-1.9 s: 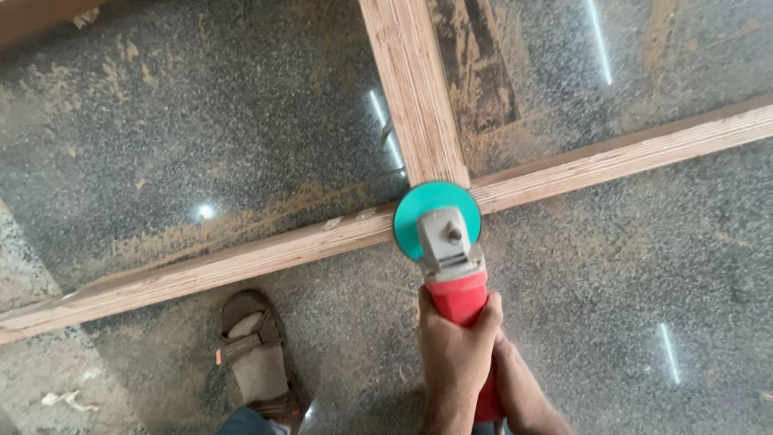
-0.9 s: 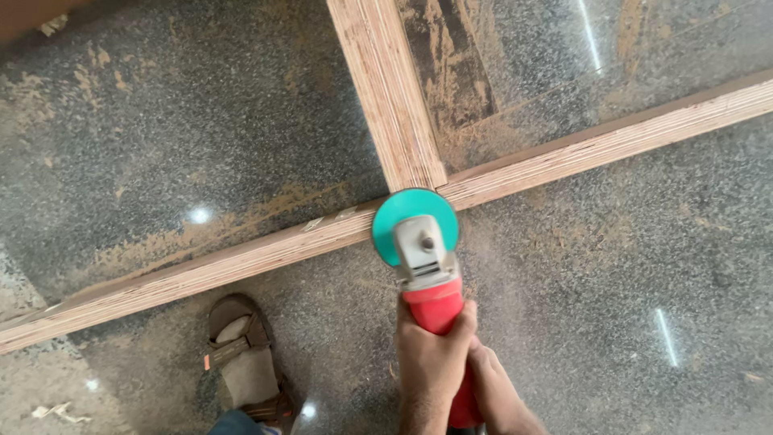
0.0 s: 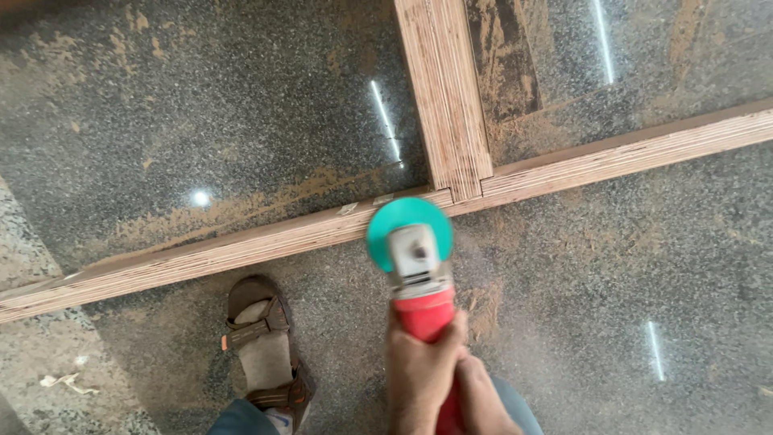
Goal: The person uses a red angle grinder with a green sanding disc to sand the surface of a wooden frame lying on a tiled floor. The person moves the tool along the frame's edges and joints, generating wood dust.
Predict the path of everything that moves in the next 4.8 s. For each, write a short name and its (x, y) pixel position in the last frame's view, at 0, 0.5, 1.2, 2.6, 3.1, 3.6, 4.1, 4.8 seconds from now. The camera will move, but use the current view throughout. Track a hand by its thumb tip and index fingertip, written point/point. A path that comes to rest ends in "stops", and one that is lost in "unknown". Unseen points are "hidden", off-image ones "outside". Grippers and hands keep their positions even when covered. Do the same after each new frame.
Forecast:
red angle grinder with green sanding disc: (425, 317) (494, 306) (325, 114) (373, 175) (405, 181) (383, 109) (377, 107) (383, 145)
left hand: (461, 318)/(424, 292) (564, 326)/(509, 269) (388, 162)/(357, 114) (376, 214)/(373, 158) (410, 215)/(403, 162) (405, 145)/(389, 93) (400, 145)/(384, 97) (399, 178)/(387, 128)
right hand: (454, 344)/(425, 342) (530, 327)/(488, 303) (437, 259)/(458, 188) (272, 239)/(298, 198) (290, 210)/(336, 167) (294, 165)/(303, 135) (292, 165)/(302, 130) (287, 187)/(309, 151)

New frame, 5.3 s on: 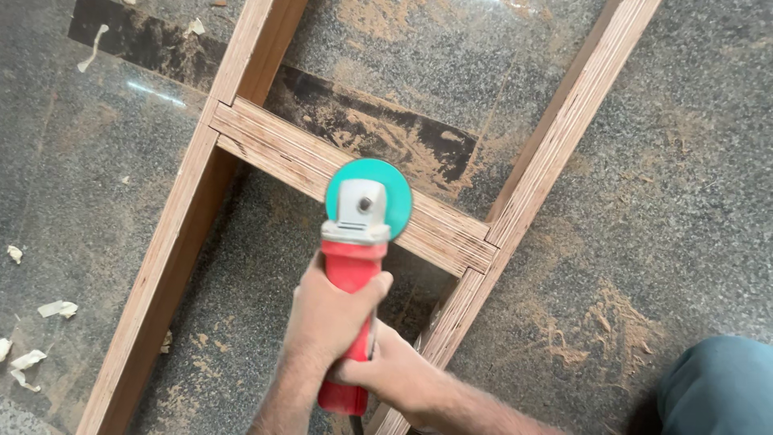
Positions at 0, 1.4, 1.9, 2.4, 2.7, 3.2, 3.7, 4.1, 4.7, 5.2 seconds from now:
red angle grinder with green sanding disc: (351, 266) (379, 284) (411, 302) (388, 291) (395, 302) (405, 307) (436, 326) (376, 284) (277, 210) (211, 222)
left hand: (387, 278)/(352, 258) (415, 299)/(378, 269) (442, 324)/(404, 292) (426, 305)/(387, 271) (437, 316)/(397, 282) (443, 320)/(403, 291) (471, 345)/(429, 309) (409, 300)/(371, 268) (307, 230)/(283, 209) (246, 223)/(241, 219)
right hand: (334, 371)/(326, 336) (345, 385)/(341, 338) (366, 402)/(366, 341) (358, 393)/(354, 340) (367, 404)/(366, 345) (367, 409)/(372, 344) (381, 412)/(387, 352) (341, 385)/(348, 325) (250, 315)/(256, 287) (229, 341)/(230, 303)

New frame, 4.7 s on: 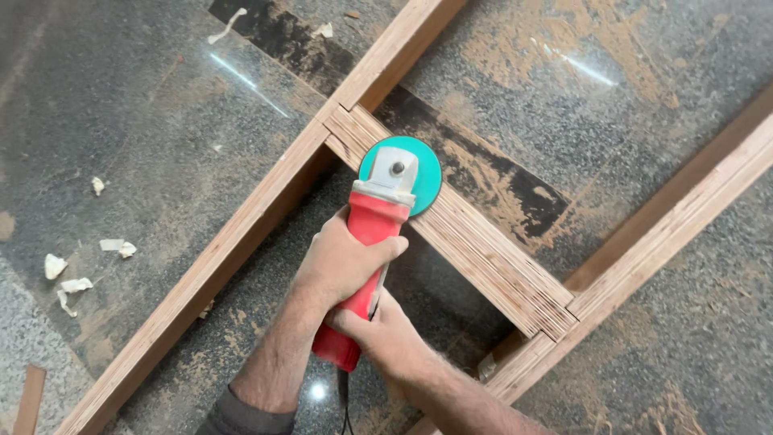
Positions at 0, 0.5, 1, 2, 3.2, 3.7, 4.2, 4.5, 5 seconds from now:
red angle grinder with green sanding disc: (373, 222) (313, 218) (316, 157) (305, 173) (313, 176) (311, 176) (320, 185) (314, 173) (320, 176)
left hand: (399, 249)/(375, 222) (344, 228)/(334, 221) (341, 160)/(323, 164) (341, 176)/(317, 172) (343, 184)/(323, 180) (344, 188)/(319, 180) (348, 199)/(326, 185) (343, 188)/(320, 177) (348, 193)/(324, 176)
right hand: (328, 317)/(331, 289) (305, 337)/(307, 298) (288, 252)/(294, 228) (286, 268)/(298, 240) (287, 275)/(302, 246) (284, 274)/(298, 246) (279, 281)/(295, 248) (276, 268)/(293, 237) (279, 271)/(298, 239)

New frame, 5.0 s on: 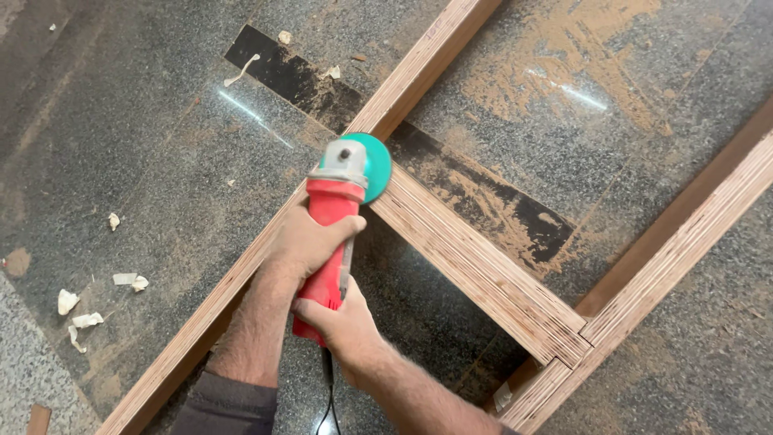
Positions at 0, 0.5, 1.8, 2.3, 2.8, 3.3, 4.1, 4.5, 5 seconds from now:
red angle grinder with green sanding disc: (332, 209) (330, 209) (353, 235) (361, 239) (379, 253) (388, 256) (399, 276) (385, 269) (389, 271)
left hand: (359, 225)/(335, 208) (359, 223)/(336, 213) (381, 254)/(355, 228) (393, 259)/(366, 236) (405, 277)/(376, 248) (415, 284)/(386, 254) (426, 302)/(397, 268) (414, 294)/(386, 265) (420, 299)/(391, 279)
right hand: (293, 303)/(311, 271) (297, 304)/(310, 273) (310, 331)/(326, 294) (320, 336)/(336, 302) (329, 353)/(344, 312) (336, 357)/(353, 313) (345, 377)/(362, 327) (341, 375)/(356, 329) (348, 379)/(364, 329)

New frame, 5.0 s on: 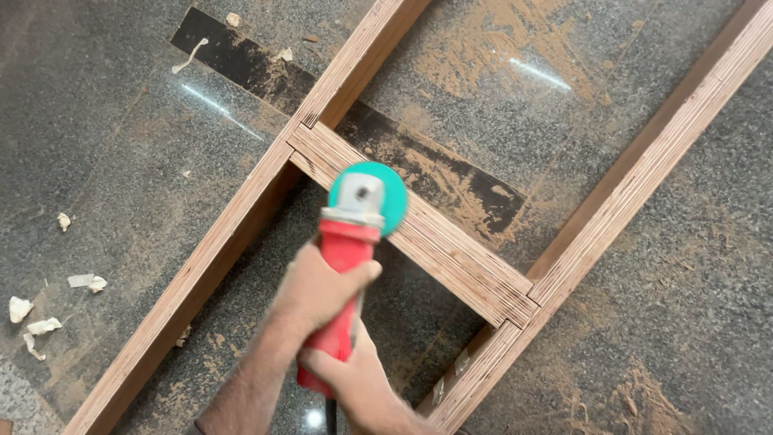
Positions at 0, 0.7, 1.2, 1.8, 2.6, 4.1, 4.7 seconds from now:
red angle grinder with green sanding disc: (345, 249) (399, 288) (368, 262) (392, 286) (381, 265) (380, 296) (430, 404)
left hand: (375, 273)/(349, 257) (423, 318)/(390, 281) (396, 284)/(366, 260) (421, 315)/(390, 280) (405, 295)/(374, 265) (424, 309)/(403, 289) (482, 403)/(440, 368)
right hand: (306, 355)/(325, 308) (333, 381)/(354, 327) (324, 372)/(333, 320) (338, 388)/(344, 342) (319, 364)/(329, 325) (383, 413)/(390, 340) (632, 316)/(577, 261)

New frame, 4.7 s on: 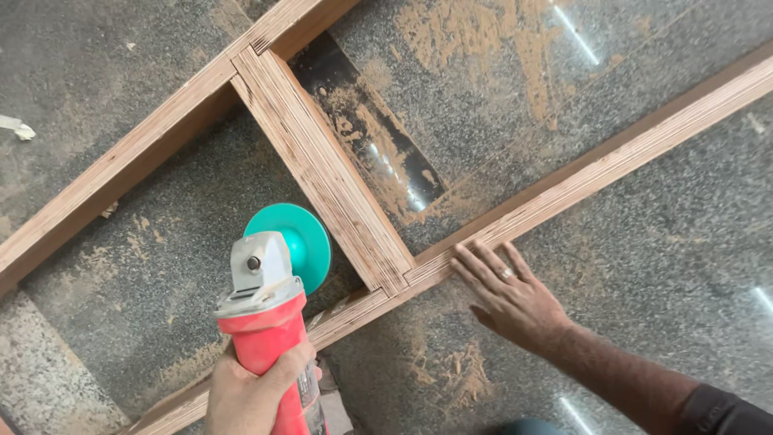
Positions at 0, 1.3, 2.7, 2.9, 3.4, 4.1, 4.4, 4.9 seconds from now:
red angle grinder with green sanding disc: (268, 338) (430, 362) (513, 326) (550, 313) (541, 300) (587, 292) (625, 271) (608, 282)
left hand: (305, 348)/(292, 313) (467, 346)/(423, 321) (548, 319)/(513, 314) (580, 310)/(539, 303) (585, 290)/(540, 288) (634, 271)/(586, 272) (673, 256)/(615, 256) (671, 255)/(616, 259)
right hand: (469, 312)/(451, 258) (600, 232)/(688, 160) (556, 321)/(524, 333) (591, 313)/(553, 319) (586, 314)/(556, 323) (626, 296)/(597, 303) (676, 283)/(634, 283) (653, 294)/(625, 303)

